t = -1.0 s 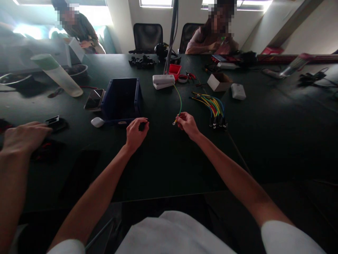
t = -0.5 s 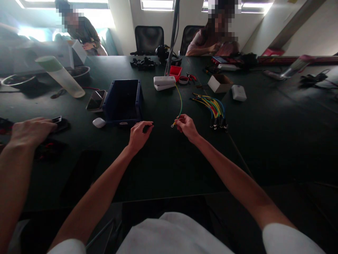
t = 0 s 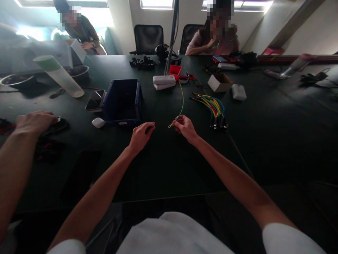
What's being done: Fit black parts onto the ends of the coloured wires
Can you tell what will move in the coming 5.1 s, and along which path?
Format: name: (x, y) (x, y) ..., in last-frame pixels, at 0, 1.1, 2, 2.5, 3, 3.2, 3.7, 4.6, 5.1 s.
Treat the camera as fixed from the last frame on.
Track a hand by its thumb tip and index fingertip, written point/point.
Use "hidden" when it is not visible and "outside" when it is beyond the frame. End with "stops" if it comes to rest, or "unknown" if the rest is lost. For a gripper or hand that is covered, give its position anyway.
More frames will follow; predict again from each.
small black sleeve: (154, 126) (159, 129) stops
left hand: (155, 128)/(155, 126) (159, 131)/(160, 127) (160, 132)/(161, 128) stops
right hand: (173, 121)/(176, 120) (169, 124)/(173, 122) (168, 126)/(172, 124) (167, 126)/(172, 124) (167, 127)/(171, 125) stops

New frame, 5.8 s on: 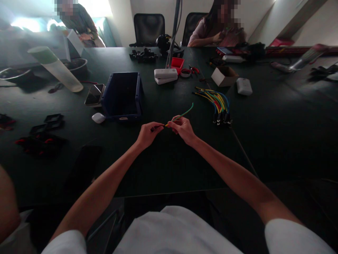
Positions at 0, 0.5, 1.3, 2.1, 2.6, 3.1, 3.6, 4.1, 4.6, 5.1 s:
yellow-green wire with ring terminal: (183, 114) (182, 119) (183, 120) (182, 120) (182, 122) (183, 120) (189, 114) (190, 112) stops

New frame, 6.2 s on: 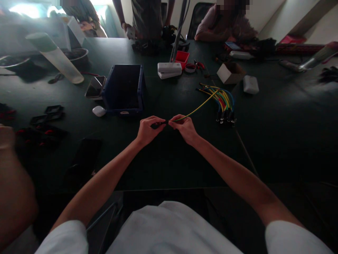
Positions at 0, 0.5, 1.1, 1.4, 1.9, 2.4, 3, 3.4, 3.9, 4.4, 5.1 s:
yellow-green wire with ring terminal: (196, 109) (198, 114) (197, 112) (198, 113) (197, 113) (197, 110) (195, 107) (193, 103) (190, 100) (197, 97) (242, 93)
small black sleeve: (167, 122) (167, 123) (167, 123) (167, 123) (166, 123) (167, 122) (167, 122) (167, 123) (168, 122) (174, 120) (214, 117)
right hand: (168, 124)/(171, 122) (168, 125)/(171, 122) (168, 125)/(170, 123) (168, 125)/(170, 123) (167, 125)/(170, 123) (167, 124)/(170, 122) (168, 123)/(173, 119) (169, 122)/(172, 113) (169, 121)/(175, 106) (177, 117)/(184, 102) (217, 114)/(222, 105)

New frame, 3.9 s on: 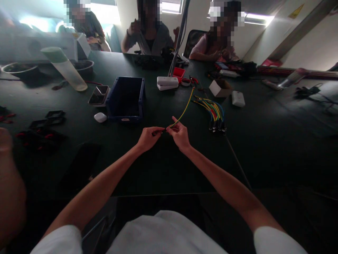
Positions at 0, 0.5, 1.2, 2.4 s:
yellow-green wire with ring terminal: (185, 110) (191, 108) (229, 106) (221, 110)
small black sleeve: (165, 129) (171, 127) (207, 126) (221, 127)
left hand: (160, 133)/(165, 129) (158, 132)/(164, 130) (158, 132)/(163, 131) (138, 137)/(140, 134)
right hand: (167, 128)/(173, 115) (174, 125)/(181, 112) (209, 124)/(213, 116) (225, 121)/(225, 111)

